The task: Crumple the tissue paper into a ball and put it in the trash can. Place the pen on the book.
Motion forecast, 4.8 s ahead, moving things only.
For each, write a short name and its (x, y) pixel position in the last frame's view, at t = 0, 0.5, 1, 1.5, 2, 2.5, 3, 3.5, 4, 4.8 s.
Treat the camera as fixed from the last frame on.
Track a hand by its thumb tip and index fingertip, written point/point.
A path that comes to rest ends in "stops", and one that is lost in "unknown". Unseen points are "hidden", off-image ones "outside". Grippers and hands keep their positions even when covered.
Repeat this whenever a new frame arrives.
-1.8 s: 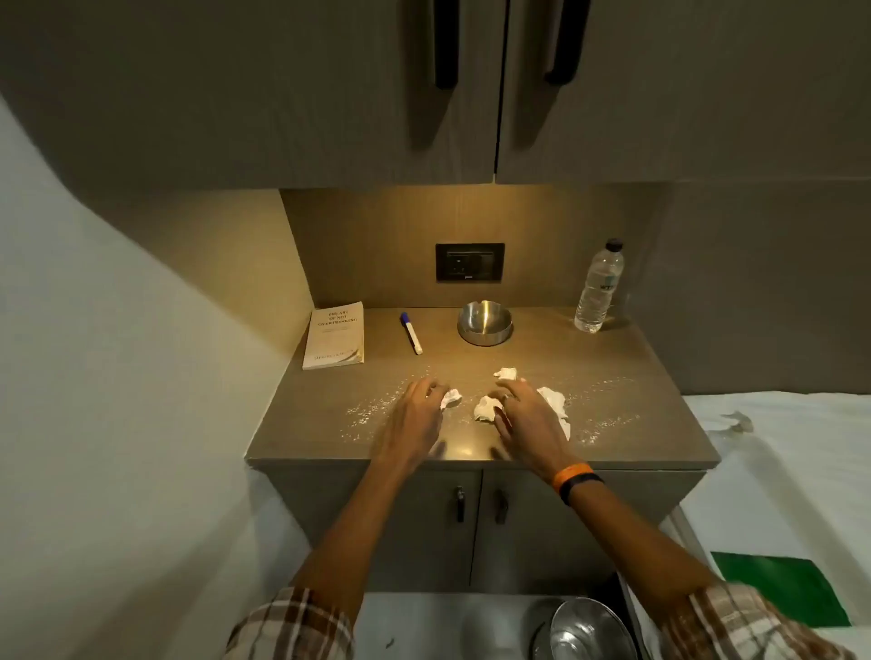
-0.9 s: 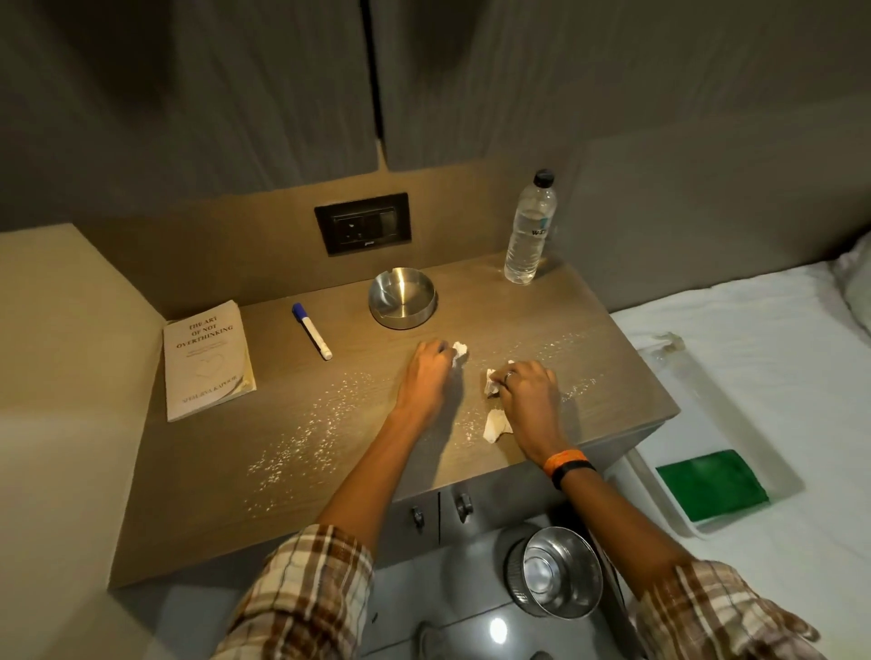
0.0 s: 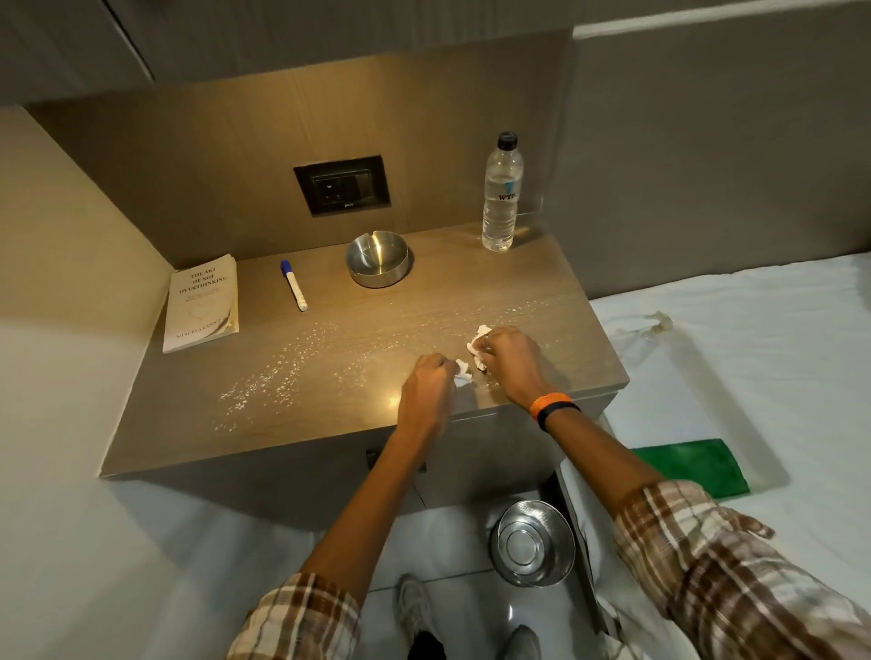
small crumpled white tissue: (461, 372) (522, 469) (530, 531) hidden hidden hidden hidden hidden hidden hidden
crumpled white tissue: (480, 343) (544, 461) (543, 534) hidden hidden hidden hidden hidden hidden hidden
white pen with blue cap: (294, 284) (294, 284) (294, 284) (294, 284) (294, 284) (294, 284) (274, 278) (180, 287) (150, 284) (149, 296)
left hand: (448, 378)/(453, 365) (516, 484)/(519, 480) (525, 538)/(530, 538) (526, 541)/(522, 510) (408, 426)/(387, 375) (257, 327)/(227, 286) (216, 333)/(206, 305) (181, 346)/(175, 331) (169, 360)/(168, 333) (361, 290)/(349, 252)
right hand: (490, 354)/(482, 354) (554, 474)/(546, 465) (550, 530)/(548, 527) (538, 541)/(543, 508) (420, 400)/(422, 357) (293, 311)/(301, 277) (267, 304)/(275, 296) (176, 315)/(187, 302) (160, 312)/(156, 289) (395, 265)/(405, 264)

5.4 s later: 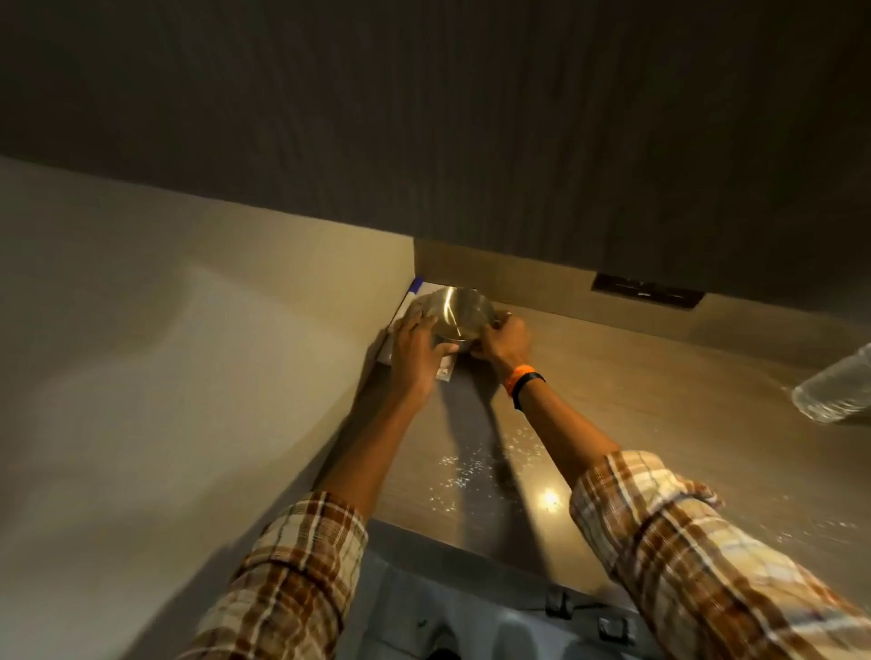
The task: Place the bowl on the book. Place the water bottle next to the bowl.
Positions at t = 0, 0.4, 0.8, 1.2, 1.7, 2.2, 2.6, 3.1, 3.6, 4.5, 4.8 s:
steel bowl: (457, 316) (441, 304) stops
clear water bottle with black cap: (838, 385) (838, 385) (838, 385) (838, 385) (828, 366) (548, 317) (507, 299) stops
left hand: (455, 347)/(436, 312) (435, 333)/(419, 300) (597, 385)/(577, 326) (815, 438)/(798, 371) (827, 399)/(812, 356) (553, 346)/(537, 308) (505, 319)/(490, 289) (547, 384)/(530, 340) outside/(863, 529) outside outside
right hand: (483, 329)/(481, 324) (464, 333)/(460, 324) (604, 401)/(639, 355) outside (826, 398)/(828, 383) (558, 345)/(569, 319) (512, 320)/(523, 305) (566, 377)/(595, 345) outside outside outside

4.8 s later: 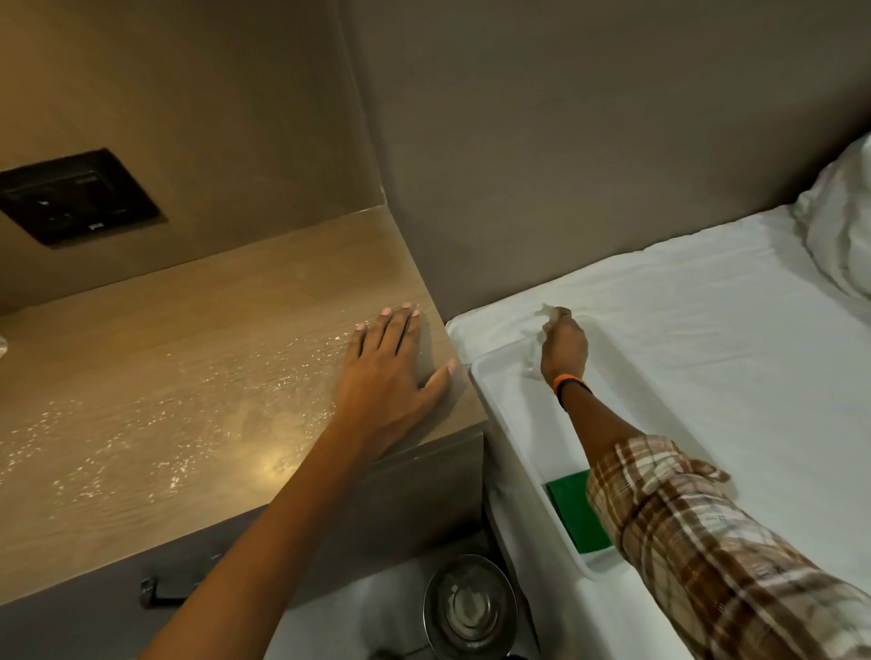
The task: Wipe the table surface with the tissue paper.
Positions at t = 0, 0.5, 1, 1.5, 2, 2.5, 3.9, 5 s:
translucent spray bottle: (543, 340) (549, 238) (71, 591) outside (49, 583) (149, 397) (530, 361) (521, 354)
left hand: (448, 359)/(414, 309) (426, 362)/(390, 307) outside outside outside outside (415, 325)/(381, 285) (571, 357)/(536, 300)
right hand: (561, 334)/(560, 314) (556, 157)/(551, 185) outside outside outside (94, 302)/(125, 352) (503, 281)/(497, 291) (552, 366)/(576, 341)

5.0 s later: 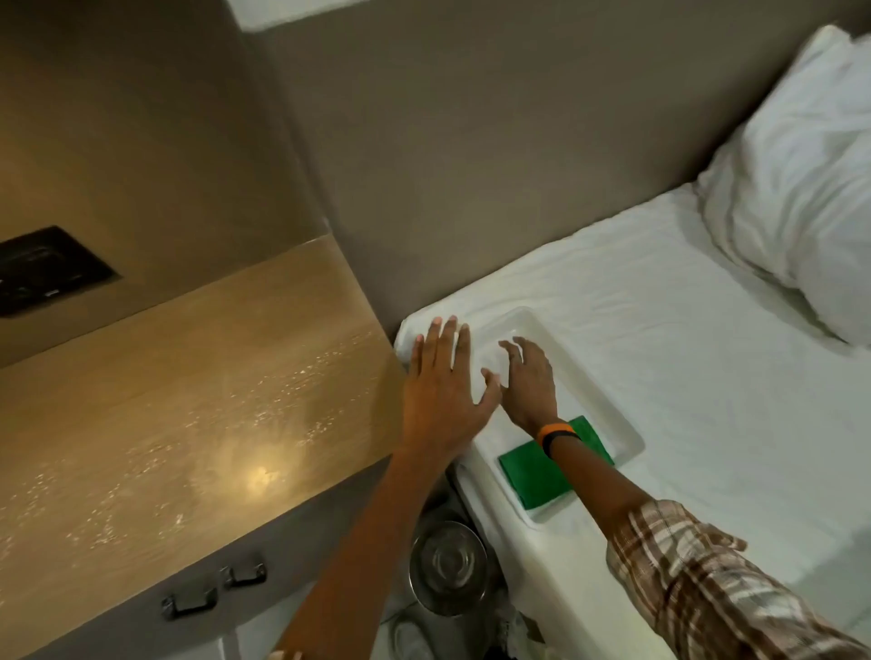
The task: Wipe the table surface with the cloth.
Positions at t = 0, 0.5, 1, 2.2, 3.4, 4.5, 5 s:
green cloth: (551, 464) (550, 463) (551, 422) (334, 336) (246, 365) (176, 367) (176, 485)
left hand: (493, 373)/(464, 327) (524, 456)/(525, 424) (516, 420)/(522, 418) (199, 364)/(180, 333) (203, 363)/(189, 334) (188, 344)/(160, 321) (211, 470)/(188, 424)
right hand: (487, 369)/(507, 343) (565, 438)/(581, 417) (556, 386)/(557, 379) (310, 325)/(343, 295) (228, 372)/(233, 332) (240, 395)/(286, 359) (219, 401)/(278, 358)

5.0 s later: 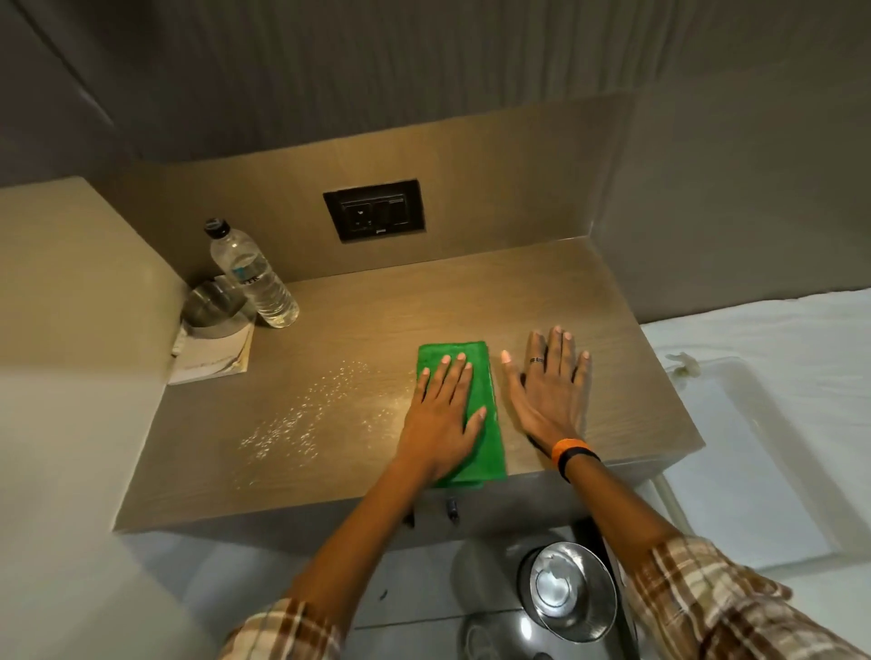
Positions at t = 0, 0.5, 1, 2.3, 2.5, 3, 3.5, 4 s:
green cloth: (460, 412) (394, 411) (356, 357) (244, 443) (202, 456) (204, 494) (238, 513) (466, 521)
left hand: (481, 410)/(463, 366) (415, 400)/(392, 362) (214, 423)/(203, 392) (263, 410)/(243, 377) (222, 419)/(192, 395) (148, 494)/(144, 481) (200, 509)/(185, 497) (424, 521)/(406, 512)
right hand: (508, 355)/(542, 334) (467, 369)/(497, 336) (327, 352)/(345, 321) (288, 419)/(302, 397) (236, 460)/(258, 430) (242, 470)/(281, 445) (282, 482)/(304, 468) (527, 490)/(531, 502)

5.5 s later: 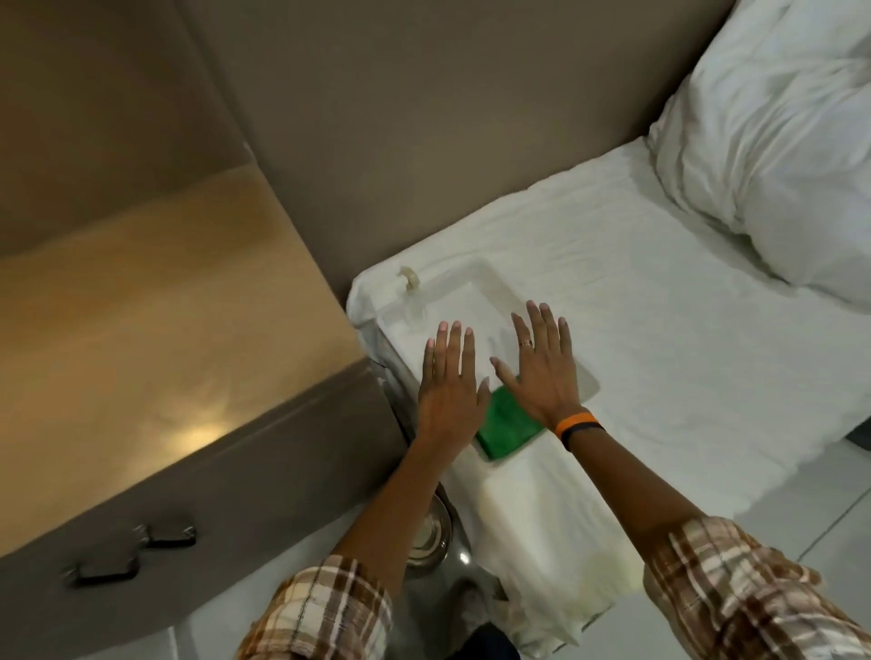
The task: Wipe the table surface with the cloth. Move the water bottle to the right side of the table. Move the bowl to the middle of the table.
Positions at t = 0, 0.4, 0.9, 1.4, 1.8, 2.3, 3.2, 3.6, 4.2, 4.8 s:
clear water bottle with black cap: outside outside outside outside outside (148, 186) (175, 185) stops
left hand: (483, 373)/(461, 328) (202, 314)/(118, 242) outside outside outside (145, 215)/(116, 188) (59, 305)/(9, 272) outside outside outside
right hand: (491, 353)/(518, 309) (230, 299)/(265, 206) outside outside outside (158, 210)/(173, 179) (85, 287)/(98, 225) outside outside outside

